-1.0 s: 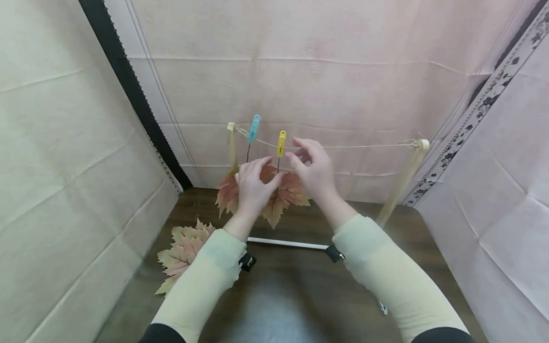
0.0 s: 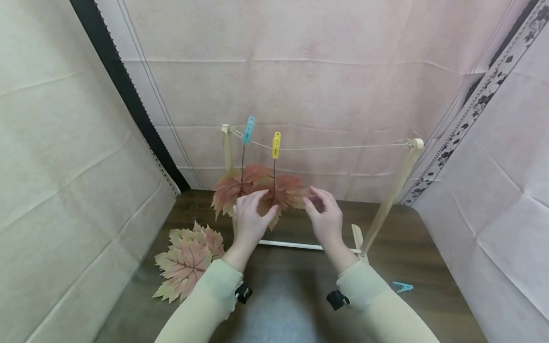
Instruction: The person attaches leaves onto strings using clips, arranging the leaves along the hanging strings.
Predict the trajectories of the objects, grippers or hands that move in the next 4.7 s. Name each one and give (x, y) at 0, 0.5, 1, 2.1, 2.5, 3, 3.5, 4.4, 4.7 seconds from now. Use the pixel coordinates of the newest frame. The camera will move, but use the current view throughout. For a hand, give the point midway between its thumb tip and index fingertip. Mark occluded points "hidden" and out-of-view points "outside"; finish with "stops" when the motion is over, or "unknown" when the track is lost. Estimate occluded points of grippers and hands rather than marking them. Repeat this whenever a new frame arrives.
left hand: (272, 198) (268, 218) (261, 230) (245, 244) (240, 248) (230, 255) (223, 262) (218, 273) (214, 276)
right hand: (305, 194) (301, 211) (306, 230) (334, 252) (347, 258) (359, 265) (369, 270) (376, 277) (380, 281)

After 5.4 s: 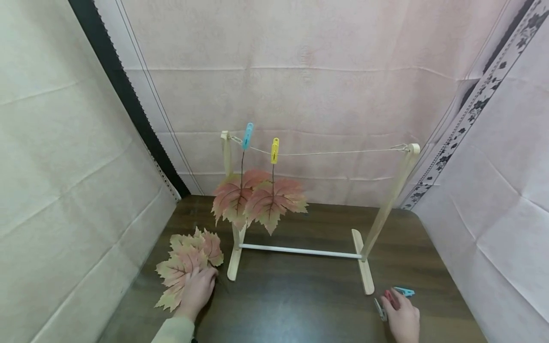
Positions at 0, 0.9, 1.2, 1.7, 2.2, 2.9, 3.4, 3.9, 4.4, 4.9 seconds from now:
red maple leaf: (180, 278) (190, 290) (203, 292) (216, 285) (222, 281) (228, 276) (234, 271) (237, 271) (242, 267) (249, 260)
red clothespin: (389, 297) (388, 300) (388, 298) (388, 300) (390, 302) (394, 302) (393, 303) (394, 301) (396, 283) (396, 260)
left hand: (214, 277) (222, 260) (225, 255) (228, 248) (230, 246) (233, 243) (237, 239) (239, 237) (242, 235) (245, 229)
right hand: (386, 294) (385, 303) (383, 305) (380, 308) (392, 307) (397, 310) (396, 311) (397, 306) (397, 279) (396, 254)

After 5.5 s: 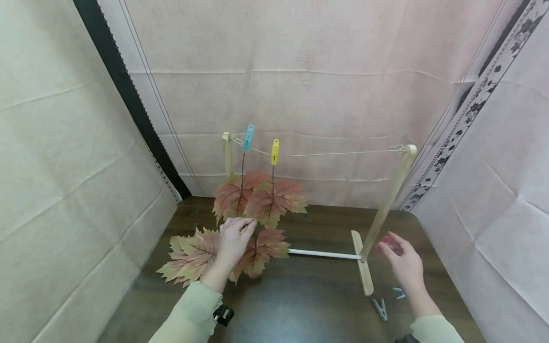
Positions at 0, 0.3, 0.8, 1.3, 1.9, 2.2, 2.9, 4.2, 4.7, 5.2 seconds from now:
red maple leaf: (258, 249) (263, 245) (267, 241) (275, 241) (287, 233) (291, 226) (296, 219) (302, 207) (303, 202) (303, 200)
red clothespin: (384, 242) (381, 236) (371, 225) (361, 209) (350, 192) (340, 184) (330, 161) (309, 140) (307, 142) (303, 146)
left hand: (254, 221) (259, 217) (266, 212) (273, 209) (286, 200) (290, 193) (296, 183) (301, 166) (301, 165) (302, 161)
right hand: (384, 236) (378, 231) (369, 219) (358, 203) (348, 184) (336, 177) (327, 153) (303, 129) (301, 131) (298, 135)

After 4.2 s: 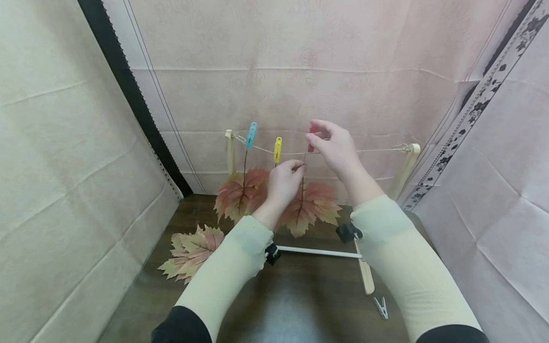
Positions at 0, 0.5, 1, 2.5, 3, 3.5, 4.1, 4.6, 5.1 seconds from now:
red clothespin: (312, 138) (310, 140) (306, 144) (307, 155) stops
left hand: (304, 164) (304, 163) (305, 160) (301, 172) (297, 179) (291, 186) (286, 199) (277, 208) (270, 227)
right hand: (306, 128) (304, 129) (301, 133) (309, 142) (321, 151) (326, 169) (333, 188) (342, 206) (348, 227)

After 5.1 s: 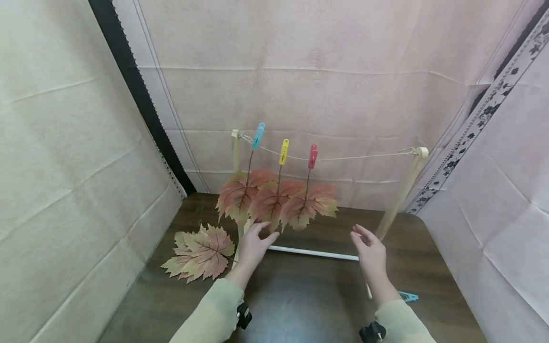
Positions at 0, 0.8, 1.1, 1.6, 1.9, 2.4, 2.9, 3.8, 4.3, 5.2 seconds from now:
red maple leaf: (201, 253) (201, 253) (201, 253) (201, 253) (201, 253) (201, 253) (199, 253) (197, 257) (196, 266) (208, 269)
left hand: (273, 227) (257, 243) (250, 248) (239, 255) (235, 257) (231, 261) (230, 264) (230, 269) (234, 267) (241, 252)
right hand: (353, 229) (371, 254) (377, 262) (384, 271) (386, 277) (387, 287) (388, 294) (390, 299) (385, 306) (378, 302)

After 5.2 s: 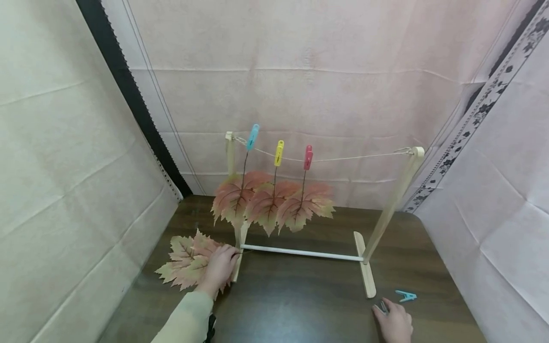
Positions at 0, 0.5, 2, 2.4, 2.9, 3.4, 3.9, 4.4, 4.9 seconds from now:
red maple leaf: (203, 273) (224, 279) (267, 266) (276, 261) (283, 253) (288, 245) (293, 241) (299, 234) (307, 229)
white clothespin: (383, 306) (391, 295) (410, 235) (407, 224) (398, 213) (390, 205) (382, 194) (380, 185) (378, 172)
left hand: (237, 254) (242, 249) (268, 238) (275, 233) (281, 227) (283, 220) (289, 215) (294, 207) (306, 200)
right hand: (376, 302) (387, 290) (407, 230) (405, 219) (396, 211) (389, 201) (383, 191) (382, 178) (380, 165)

